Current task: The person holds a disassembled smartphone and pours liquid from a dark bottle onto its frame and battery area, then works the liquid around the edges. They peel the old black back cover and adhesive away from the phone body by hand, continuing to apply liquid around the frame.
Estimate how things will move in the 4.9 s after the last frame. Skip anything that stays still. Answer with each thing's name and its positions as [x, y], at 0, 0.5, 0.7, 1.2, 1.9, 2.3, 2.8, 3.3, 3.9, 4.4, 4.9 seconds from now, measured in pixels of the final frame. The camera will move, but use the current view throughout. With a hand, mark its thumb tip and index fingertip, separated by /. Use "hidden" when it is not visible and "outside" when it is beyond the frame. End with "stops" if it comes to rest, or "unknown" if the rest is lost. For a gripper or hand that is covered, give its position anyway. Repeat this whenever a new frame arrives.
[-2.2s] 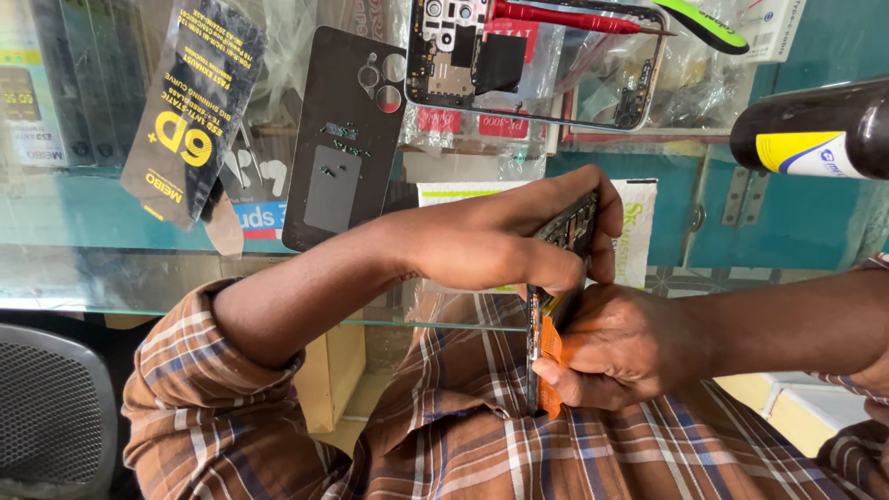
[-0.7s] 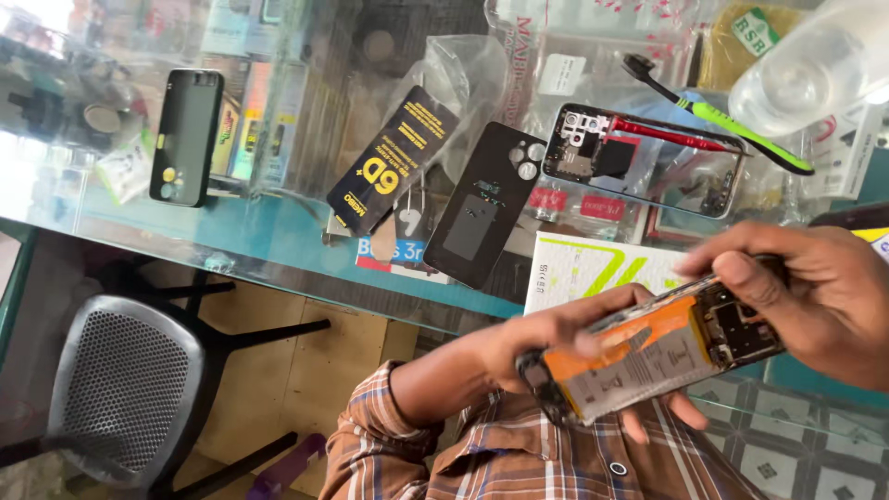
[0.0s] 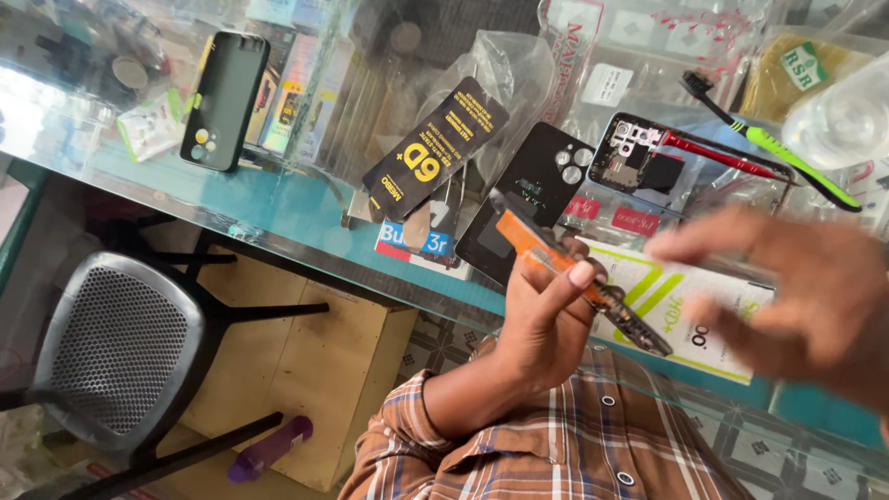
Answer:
opened smartphone with exposed battery and orange tab: [581, 275] [572, 304] [580, 301] [597, 303] [631, 289] [636, 283] [598, 289] [638, 294] [646, 305] [642, 302] [635, 302]
black card with yellow 6D+ lettering: [436, 149] [428, 148] [442, 143] [445, 37] outside outside [752, 286] stops
left hand: [585, 271]/[576, 248] [589, 315]/[568, 265] [591, 308]/[573, 257] [607, 308]/[585, 263] [648, 305]/[618, 256] [635, 300]/[620, 245] [594, 301]/[573, 242] [641, 317]/[614, 294] [655, 300]/[643, 301] [649, 294]/[643, 269] [630, 284]/[625, 297]
right hand: [658, 284]/[658, 226] [448, 176]/[418, 125] [464, 169]/[442, 131] [526, 63]/[520, 54] [809, 426]/[837, 405] [805, 423]/[845, 393] [727, 364]/[834, 302] [665, 376]/[697, 346] [647, 383]/[679, 343] [650, 387]/[674, 339] [651, 380]/[669, 336]

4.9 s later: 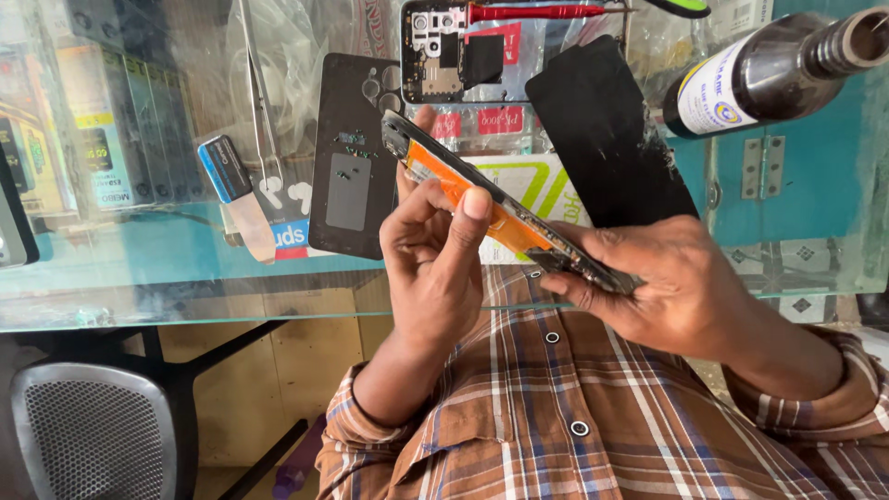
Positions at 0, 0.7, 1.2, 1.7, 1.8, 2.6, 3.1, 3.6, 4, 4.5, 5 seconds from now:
opened smartphone with exposed battery and orange tab: [500, 211] [444, 213] [444, 195] [445, 186] [445, 189] [451, 189] [450, 197] [455, 203] [449, 208] [474, 199] [552, 312]
black card with yellow 6D+ lettering: [610, 143] [606, 143] [629, 146] [760, 243] [741, 292] [577, 393] [558, 387] [790, 291] [622, 178] [574, 151] [574, 151]
left hand: [477, 197]/[484, 212] [425, 208]/[433, 204] [435, 189]/[434, 211] [476, 183]/[465, 216] [487, 189]/[476, 214] [507, 191]/[490, 209] [500, 197]/[472, 210] [498, 203]/[479, 231] [467, 204]/[448, 230] [469, 202]/[450, 202] [475, 306]/[484, 241]
right hand: [552, 281]/[551, 230] [601, 249]/[648, 190] [683, 220]/[690, 187] [678, 243]/[749, 209] [651, 246]/[725, 211] [578, 297]/[569, 277] [577, 287]/[566, 266] [597, 264]/[634, 230] [623, 269]/[663, 161] [556, 274]/[572, 220] [648, 272]/[617, 218]

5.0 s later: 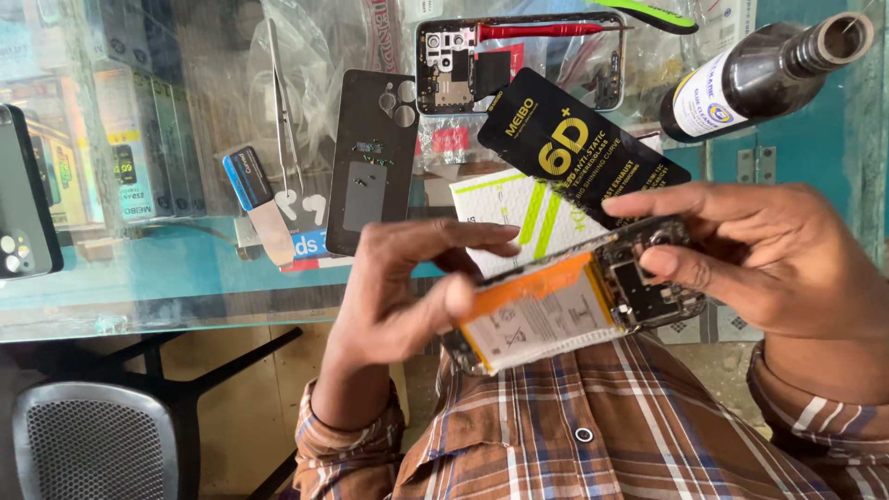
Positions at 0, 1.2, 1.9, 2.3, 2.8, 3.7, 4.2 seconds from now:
opened smartphone with exposed battery and orange tab: [569, 299] [604, 246] [572, 313] [573, 323] [578, 325] [583, 316] [587, 315]
left hand: [500, 288]/[506, 229] [565, 313]/[552, 213] [603, 273]/[604, 252] [608, 286]/[605, 261] [637, 281]/[623, 258] [622, 280]/[633, 256] [621, 280]/[639, 253]
right hand: [657, 263]/[626, 213] [573, 314]/[588, 339] [568, 373]/[609, 382] [576, 370]/[600, 385] [570, 412]/[591, 391] [576, 359]/[617, 373] [578, 358]/[610, 374]

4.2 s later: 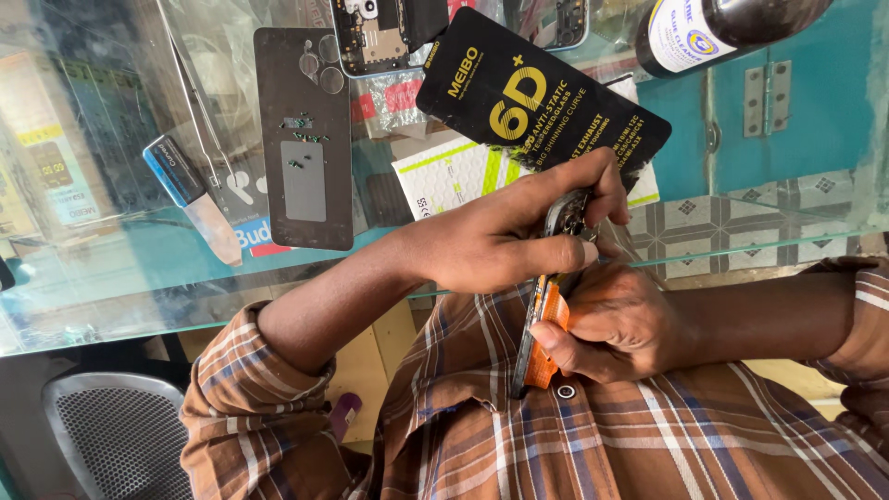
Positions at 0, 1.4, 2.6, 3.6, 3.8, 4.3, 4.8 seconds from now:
opened smartphone with exposed battery and orange tab: [549, 292] [553, 294] [548, 298] [523, 253] [498, 256] [424, 220] [430, 227]
dark bottle with white and yellow label: [733, 21] [733, 21] [733, 21] [733, 21] [733, 21] outside [793, 215]
left hand: [580, 256]/[601, 221] [585, 258]/[592, 221] [584, 261]/[578, 232] [502, 210]/[497, 174] [446, 210]/[439, 181] [329, 253]/[307, 237] [389, 284]/[350, 254]
right hand: [544, 336]/[579, 348] [553, 343]/[602, 350] [545, 348]/[605, 346] [539, 316]/[579, 323] [568, 295]/[585, 280] [677, 88]/[713, 37] [786, 170]/[782, 144]

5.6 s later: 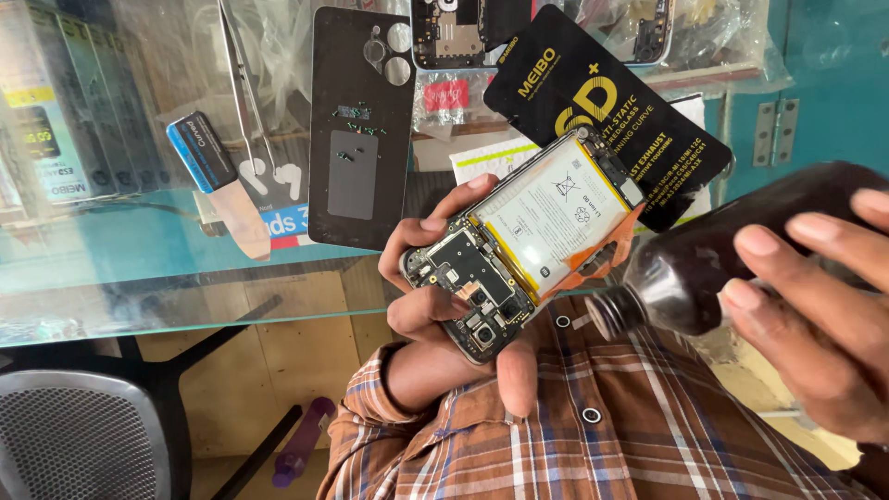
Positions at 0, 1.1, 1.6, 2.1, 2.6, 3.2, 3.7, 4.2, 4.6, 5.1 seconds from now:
dark bottle with white and yellow label: [757, 250] [739, 256] [744, 253] [759, 232] [766, 237] [764, 230] [764, 227] [771, 217] [792, 208] [807, 199]
left hand: [515, 412]/[444, 276] [521, 414]/[443, 278] [523, 413]/[445, 271] [525, 407]/[441, 263] [522, 420]/[444, 280] [526, 401]/[433, 283] [513, 434]/[469, 292] [522, 424]/[476, 295] [511, 429]/[449, 292] [524, 380]/[440, 295]
right hand: [746, 292]/[754, 299] [702, 308]/[692, 318] [697, 299]/[705, 306] [706, 290]/[727, 292] [753, 292]/[740, 296] [722, 285]/[727, 283] [718, 285]/[734, 283] [740, 266]/[737, 268] [754, 258]/[753, 261] [760, 241]/[761, 249]

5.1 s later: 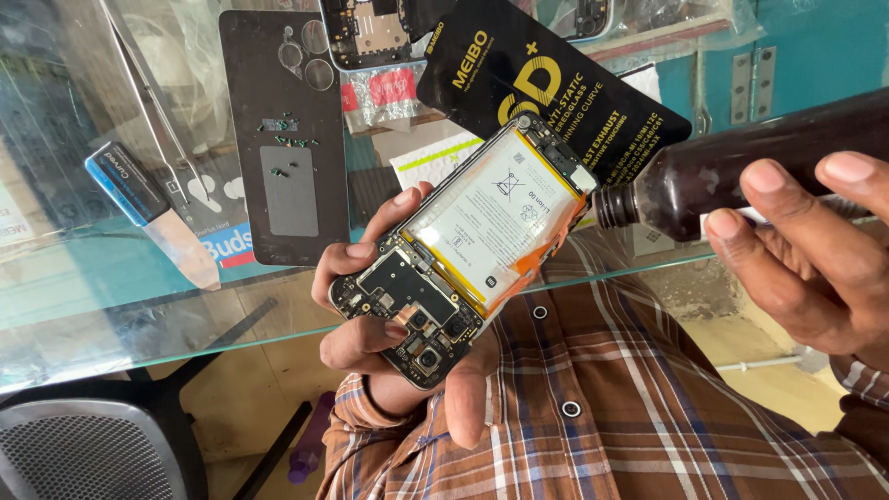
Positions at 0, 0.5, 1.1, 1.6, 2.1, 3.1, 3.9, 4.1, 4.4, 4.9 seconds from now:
dark bottle with white and yellow label: [764, 171] [766, 163] [765, 167] [761, 167] [819, 150] [699, 257] [721, 232] [726, 225] [735, 217] [760, 192]
left hand: [479, 393]/[379, 317] [468, 422]/[368, 313] [461, 447]/[365, 314] [463, 444]/[371, 309] [469, 437]/[373, 305] [481, 428]/[380, 304] [531, 296]/[432, 292] [518, 330]/[391, 298] [475, 422]/[370, 307] [471, 434]/[373, 307]
right hand: [725, 213]/[723, 225] [726, 207]/[723, 216] [729, 224]/[718, 229] [722, 220]/[722, 224] [733, 204]/[779, 159] [655, 306]/[646, 299] [680, 274]/[676, 273] [689, 260]/[678, 262] [692, 253]/[679, 249] [718, 221]/[704, 219]

